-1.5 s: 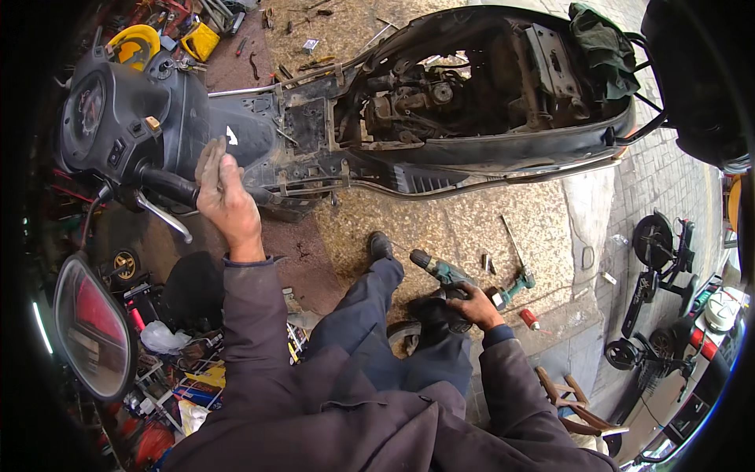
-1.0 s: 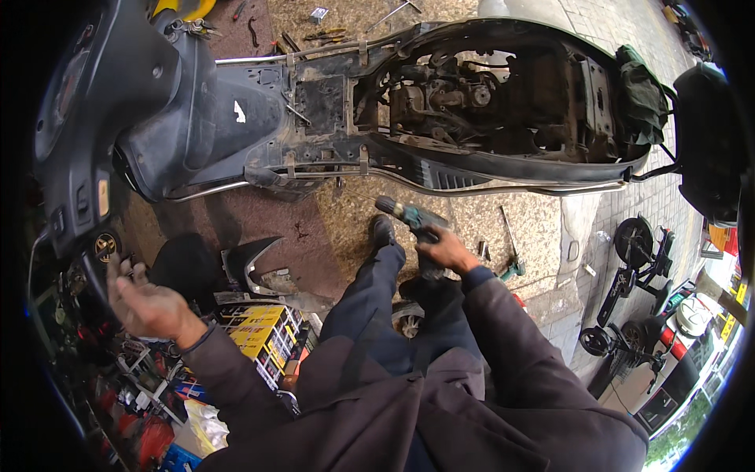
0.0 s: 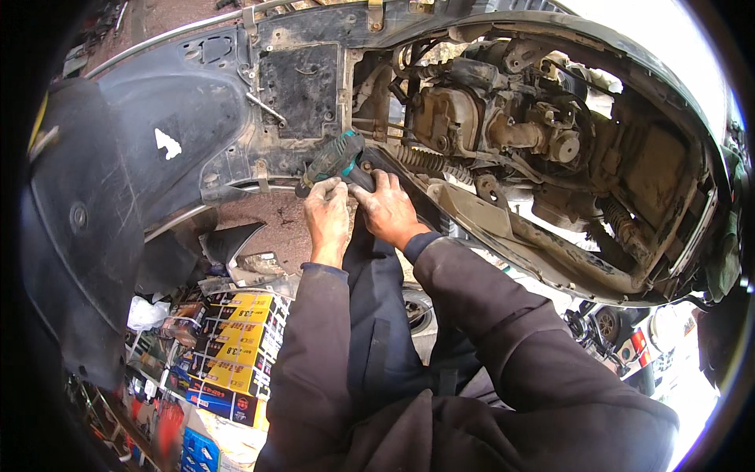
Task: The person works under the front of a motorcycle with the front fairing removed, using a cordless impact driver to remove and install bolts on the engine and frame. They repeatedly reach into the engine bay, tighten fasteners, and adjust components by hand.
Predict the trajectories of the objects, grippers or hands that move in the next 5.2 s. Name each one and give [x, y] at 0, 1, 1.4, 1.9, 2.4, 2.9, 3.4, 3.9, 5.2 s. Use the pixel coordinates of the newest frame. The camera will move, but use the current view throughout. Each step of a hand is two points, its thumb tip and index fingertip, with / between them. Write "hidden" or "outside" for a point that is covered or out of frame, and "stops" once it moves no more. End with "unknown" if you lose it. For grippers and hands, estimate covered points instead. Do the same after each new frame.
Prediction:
left hand: [339, 183]/[339, 179] [398, 100]/[393, 101] [407, 95]/[403, 98] [410, 83]/[411, 80] [433, 85]/[433, 77] [418, 68]/[427, 59] [435, 78]/[434, 70] [421, 75]/[434, 70] [429, 87]/[441, 83]
right hand: [369, 209]/[352, 189] [464, 87]/[455, 62] [468, 88]/[454, 67] [456, 81]/[449, 65] [463, 97]/[449, 75] [461, 122]/[449, 76] [480, 114]/[482, 62] [468, 138]/[471, 83] [451, 109]/[457, 79]

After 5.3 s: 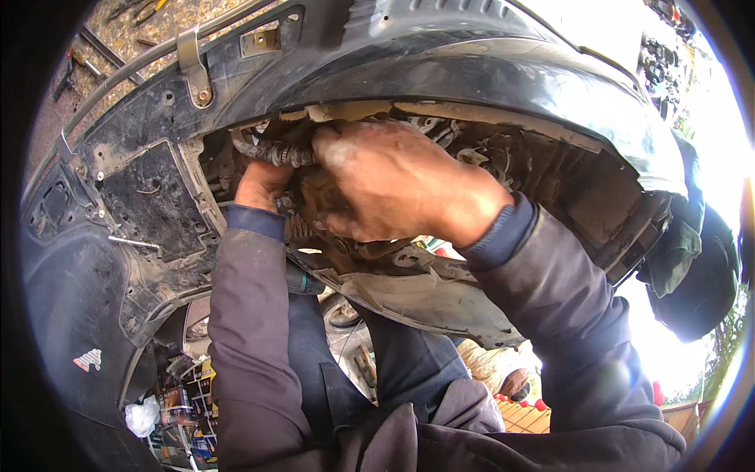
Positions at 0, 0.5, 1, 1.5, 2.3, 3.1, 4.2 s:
left hand: [297, 133]/[313, 118] [289, 114]/[298, 100] [284, 112]/[291, 96] [310, 127]/[315, 110] [306, 146]/[310, 121] [299, 135]/[300, 114] [291, 158]/[300, 127]
right hand: [337, 202]/[341, 167] [330, 195]/[339, 164] [331, 191]/[343, 169] [361, 223]/[338, 166] [347, 196]/[338, 153] [356, 169]/[335, 136] [327, 167]/[290, 152]

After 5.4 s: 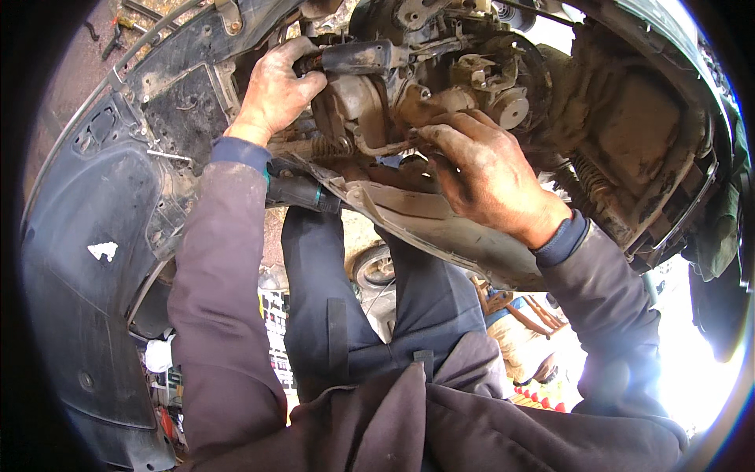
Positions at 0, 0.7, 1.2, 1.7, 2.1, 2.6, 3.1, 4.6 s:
green cordless drill: [295, 191] [295, 191] [295, 191] [295, 191] [295, 191] [295, 191] [259, 181] [320, 215]
L-shaped metal socket wrench: [170, 156] [170, 156] [170, 156] [170, 156] [170, 156] [177, 180] hidden [178, 187]
left hand: [317, 74]/[312, 48] [316, 68]/[331, 40] [330, 65]/[322, 39] [331, 77]/[319, 45] [205, 126]/[192, 131] [198, 184]/[194, 191] [171, 163]/[167, 169] [177, 188]/[174, 185]
right hand: [444, 163]/[428, 136] [345, 73]/[308, 58] [348, 58]/[315, 48] [356, 74]/[319, 50] [419, 114]/[394, 80] [366, 206]/[347, 176] [299, 199]/[293, 178] [319, 278]/[321, 233]

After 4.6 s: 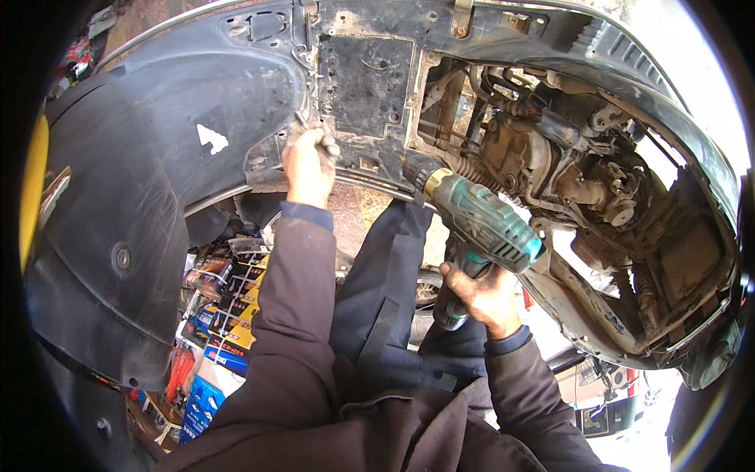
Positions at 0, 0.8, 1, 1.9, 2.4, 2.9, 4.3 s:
green cordless drill: [481, 227] [504, 266] [512, 274] [531, 306] [581, 318] [391, 178] [389, 152]
left hand: [318, 129]/[316, 125] [368, 143]/[374, 144] [386, 141]/[393, 147] [473, 143]/[475, 152] [562, 137]/[566, 128] [342, 161]/[346, 167] [565, 190]/[572, 177]
right hand: [444, 276]/[462, 240] [482, 312]/[492, 281] [488, 321]/[500, 290] [509, 334]/[510, 322] [544, 346]/[563, 319] [378, 213]/[377, 183] [615, 141]/[609, 122]

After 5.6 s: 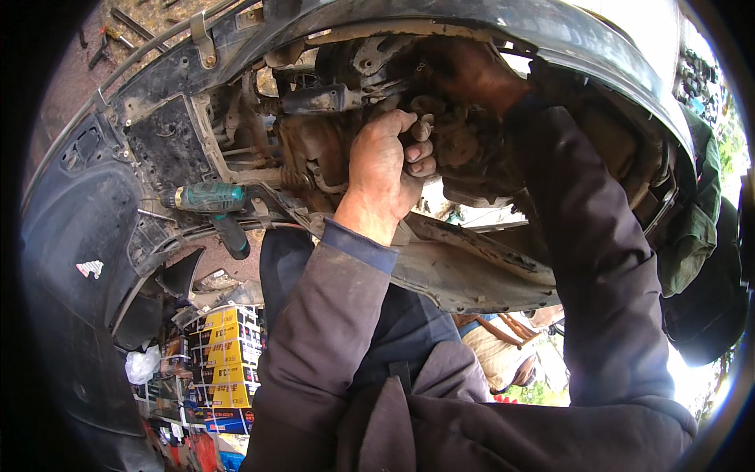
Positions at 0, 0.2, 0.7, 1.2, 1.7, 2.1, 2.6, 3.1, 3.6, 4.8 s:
left hand: [410, 116]/[417, 115] [394, 122]/[398, 104] [352, 117]/[330, 85] [402, 119]/[388, 100] [436, 88]/[427, 106] [430, 78]/[416, 77] [403, 66]/[392, 64] [407, 70]/[388, 62] [400, 76]/[386, 72] [219, 184]/[217, 174]
right hand: [420, 73]/[403, 53] [430, 71]/[424, 51] [469, 74]/[474, 55] [509, 107]/[515, 96] [471, 124]/[475, 106] [454, 87]/[452, 77] [475, 105]/[472, 72] [469, 99]/[462, 66] [469, 83]/[463, 66] [375, 250]/[376, 231]

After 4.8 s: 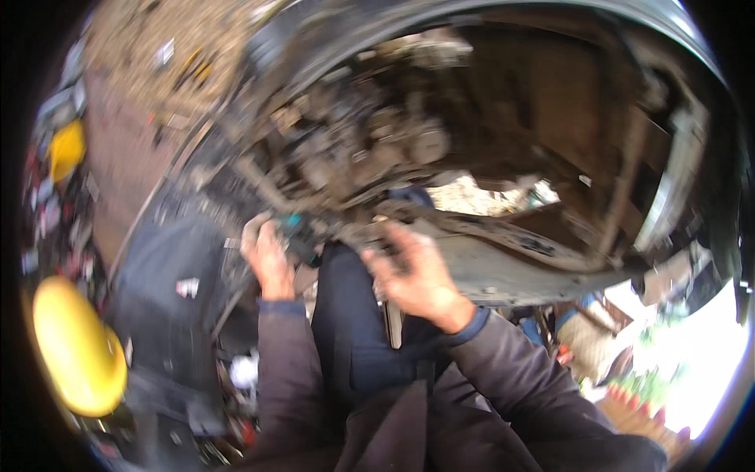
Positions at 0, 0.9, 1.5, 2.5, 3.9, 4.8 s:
left hand: [271, 219]/[269, 212] [204, 202]/[202, 206] [246, 229]/[245, 232] [410, 86]/[424, 65] [375, 85]/[380, 64] [363, 120]/[366, 105]
right hand: [369, 253]/[376, 237] [345, 281]/[343, 271] [291, 256]/[295, 233] [403, 254]/[411, 244] [452, 147]/[463, 148] [436, 74]/[438, 70]

